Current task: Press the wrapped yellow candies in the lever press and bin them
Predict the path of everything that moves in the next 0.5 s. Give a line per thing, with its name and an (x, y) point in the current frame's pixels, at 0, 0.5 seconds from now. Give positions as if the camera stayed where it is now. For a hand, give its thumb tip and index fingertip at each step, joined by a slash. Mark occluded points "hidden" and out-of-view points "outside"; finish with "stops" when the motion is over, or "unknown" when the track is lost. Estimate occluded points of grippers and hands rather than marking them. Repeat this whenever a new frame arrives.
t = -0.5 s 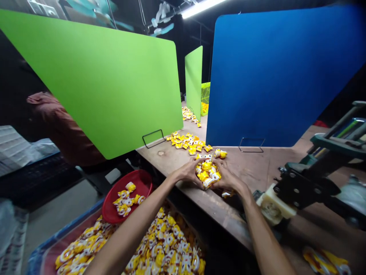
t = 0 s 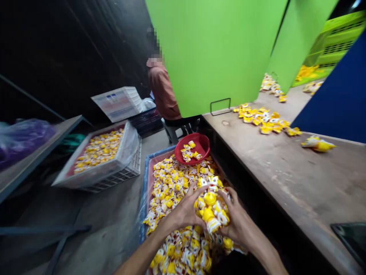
bunch of yellow wrapped candies: (211, 207) (197, 180)
left hand: (211, 235)/(208, 186) (194, 194)/(196, 175)
right hand: (220, 227)/(218, 191) (202, 193)/(201, 176)

